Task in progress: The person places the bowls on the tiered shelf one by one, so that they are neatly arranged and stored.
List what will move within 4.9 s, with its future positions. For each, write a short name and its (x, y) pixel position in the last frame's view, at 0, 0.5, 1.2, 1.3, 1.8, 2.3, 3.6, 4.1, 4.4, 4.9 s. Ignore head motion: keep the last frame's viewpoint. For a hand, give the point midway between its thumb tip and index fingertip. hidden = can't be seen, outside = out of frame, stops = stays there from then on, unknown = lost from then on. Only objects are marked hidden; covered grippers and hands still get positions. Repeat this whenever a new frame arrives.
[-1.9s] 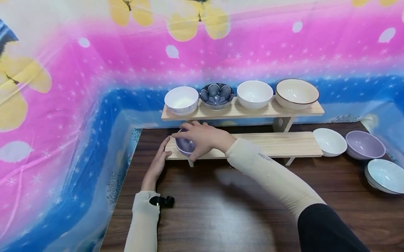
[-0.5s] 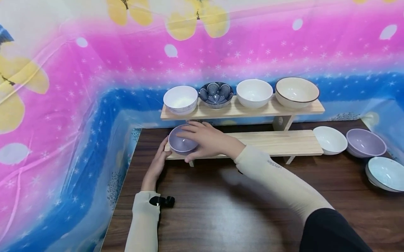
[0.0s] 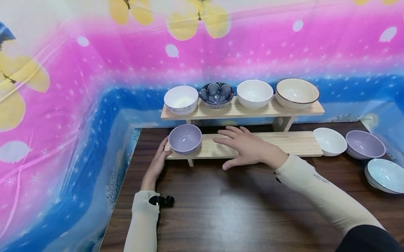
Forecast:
small white bowl: (329, 141) (329, 141) (329, 141) (329, 141) (329, 141) (329, 141) (330, 144) (333, 153) (334, 158) (338, 167)
right hand: (214, 152) (243, 150) (276, 143) (279, 143) (299, 143) (309, 142) (307, 144) (311, 151) (314, 156) (316, 164)

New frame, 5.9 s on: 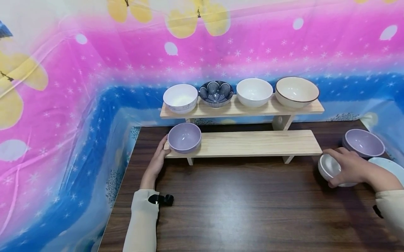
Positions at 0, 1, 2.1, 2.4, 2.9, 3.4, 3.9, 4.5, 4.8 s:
small white bowl: (338, 169) (342, 164) (339, 157) (338, 153) (331, 147) (320, 144) (309, 142) (298, 139) (291, 138)
right hand: (316, 166) (317, 162) (316, 156) (314, 152) (307, 147) (297, 145) (287, 143) (279, 140) (271, 139)

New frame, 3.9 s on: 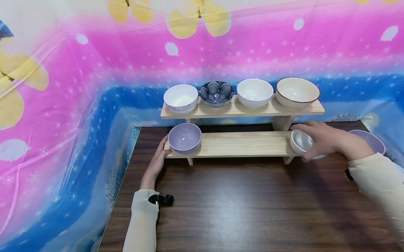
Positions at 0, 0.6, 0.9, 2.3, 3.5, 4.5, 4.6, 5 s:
small white bowl: (309, 143) (299, 139) (291, 138) (265, 140) (239, 137) (221, 136) stops
right hand: (287, 143) (279, 140) (272, 140) (248, 140) (224, 139) (208, 139) stops

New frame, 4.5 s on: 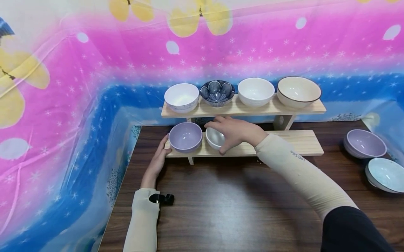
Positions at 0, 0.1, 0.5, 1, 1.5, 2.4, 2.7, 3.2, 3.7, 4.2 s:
right hand: (208, 139) (207, 139) (206, 139) (219, 142) (248, 144) (308, 146) (322, 146) (342, 148) (355, 154) (363, 159)

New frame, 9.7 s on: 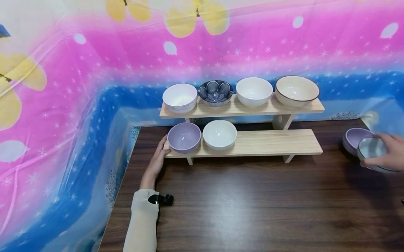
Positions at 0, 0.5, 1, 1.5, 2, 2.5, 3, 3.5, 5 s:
light blue bowl with dark rim: (379, 155) (373, 151) (365, 146) (355, 143) (342, 140) (331, 135) (319, 132) (309, 132) (272, 137)
right hand: (357, 146) (350, 143) (342, 141) (332, 138) (318, 136) (307, 133) (296, 132) (287, 133) (252, 136)

